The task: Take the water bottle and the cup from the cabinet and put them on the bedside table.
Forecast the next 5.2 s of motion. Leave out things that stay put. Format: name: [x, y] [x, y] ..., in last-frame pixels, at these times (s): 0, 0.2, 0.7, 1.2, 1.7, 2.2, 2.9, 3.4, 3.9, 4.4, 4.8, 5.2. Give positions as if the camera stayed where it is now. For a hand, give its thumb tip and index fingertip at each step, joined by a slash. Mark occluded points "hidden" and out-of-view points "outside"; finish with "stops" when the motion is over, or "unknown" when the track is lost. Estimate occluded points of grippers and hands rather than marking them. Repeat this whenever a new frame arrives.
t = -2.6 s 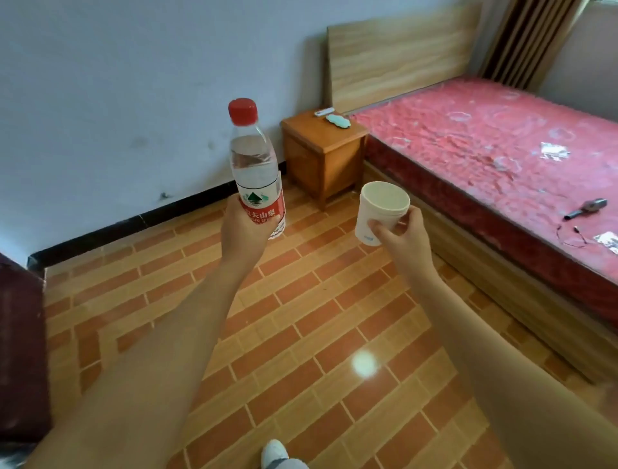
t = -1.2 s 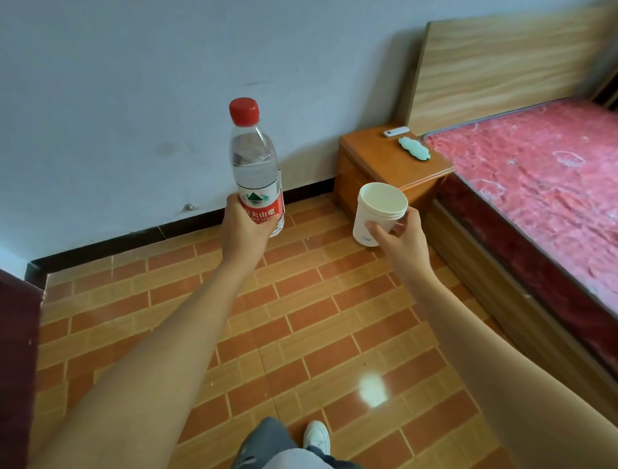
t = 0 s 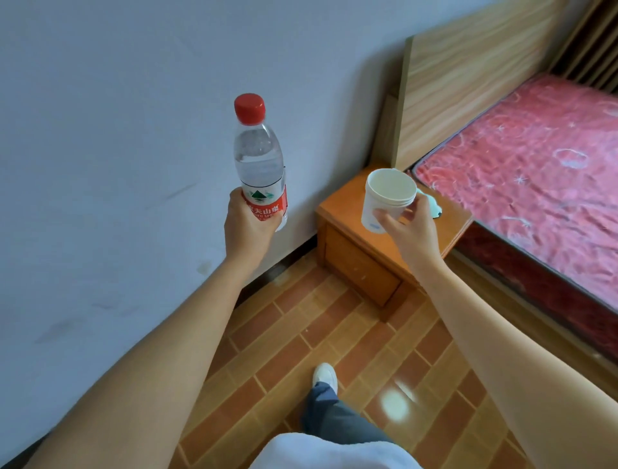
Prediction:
clear water bottle with red cap: [261, 166] [287, 122] [348, 75] [405, 58] [406, 83] [386, 139] [374, 161] [373, 162] [373, 163] [383, 130] [383, 130] hidden
white paper cup: [387, 200] [388, 159] [418, 123] [455, 117] [460, 140] [417, 177] [395, 196] [393, 193] [393, 194] [394, 185] [394, 185] hidden
left hand: [284, 211]/[250, 190] [304, 167]/[275, 149] [355, 115]/[337, 102] [405, 103]/[400, 89] [407, 121]/[398, 110] [386, 170]/[382, 156] [374, 188]/[371, 174] [373, 186]/[369, 173] [368, 185]/[365, 174] [380, 160]/[383, 154] [444, 141]/[461, 127] [510, 195]/[549, 189]
right hand: [379, 209]/[405, 189] [380, 165]/[402, 149] [409, 128]/[429, 124] [445, 124]/[468, 126] [449, 146]/[473, 150] [408, 181]/[426, 180] [385, 199]/[403, 199] [383, 197]/[401, 196] [384, 202]/[401, 200] [417, 189]/[436, 180] [488, 169]/[520, 158] [527, 237]/[578, 245]

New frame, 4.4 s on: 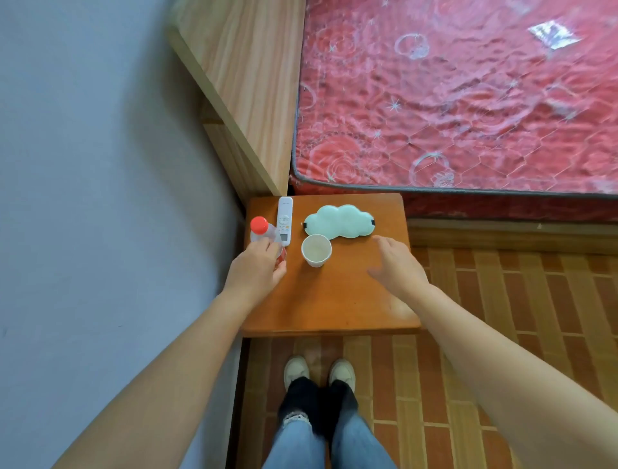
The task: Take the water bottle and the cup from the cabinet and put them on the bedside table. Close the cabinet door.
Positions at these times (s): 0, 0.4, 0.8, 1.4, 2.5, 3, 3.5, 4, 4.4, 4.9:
left hand: [287, 261]/[281, 244] [386, 219]/[391, 175] [605, 318]/outside unknown
right hand: [366, 264]/[375, 230] [497, 244]/[524, 198] outside unknown

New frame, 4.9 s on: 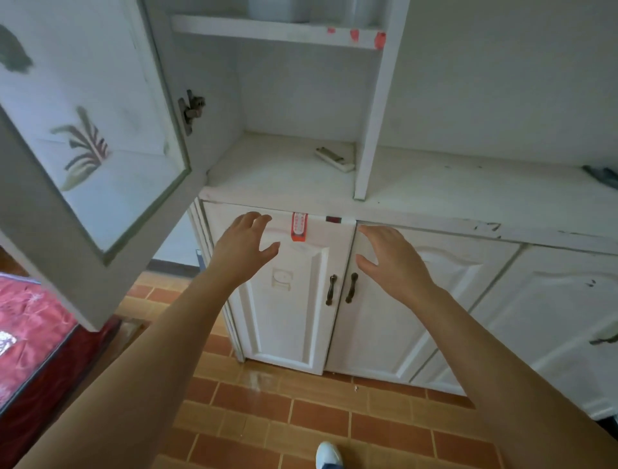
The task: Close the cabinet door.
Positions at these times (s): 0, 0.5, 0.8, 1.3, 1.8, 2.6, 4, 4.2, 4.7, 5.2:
white cabinet door with glass panel: [87, 121] [87, 121] [87, 121] [87, 121] [87, 121] [68, 66] [163, 75] [195, 76] [251, 76] [269, 70]
left hand: [278, 241]/[268, 214] [272, 204]/[258, 184] [244, 204]/[229, 184] [230, 222]/[206, 203] [206, 303]/[163, 290] [106, 291]/[17, 266] [229, 250]/[218, 263] [272, 236]/[265, 246] [358, 195]/[308, 160] [373, 177]/[335, 134]
right hand: [355, 252]/[358, 222] [332, 201]/[330, 178] [300, 196]/[296, 175] [286, 200]/[274, 180] [276, 241]/[253, 218] [174, 270]/[131, 227] [274, 293]/[234, 253] [308, 283]/[273, 241] [353, 254]/[328, 212] [375, 225]/[354, 191]

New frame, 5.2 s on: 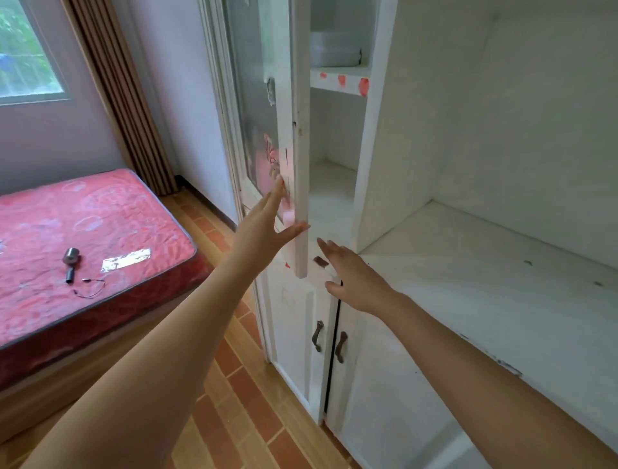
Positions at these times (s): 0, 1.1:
white cabinet door with glass panel: [265, 106] [297, 95]
left hand: [310, 225]/[280, 171] [344, 208]/[328, 160]
right hand: [325, 281]/[318, 237] [359, 265]/[366, 215]

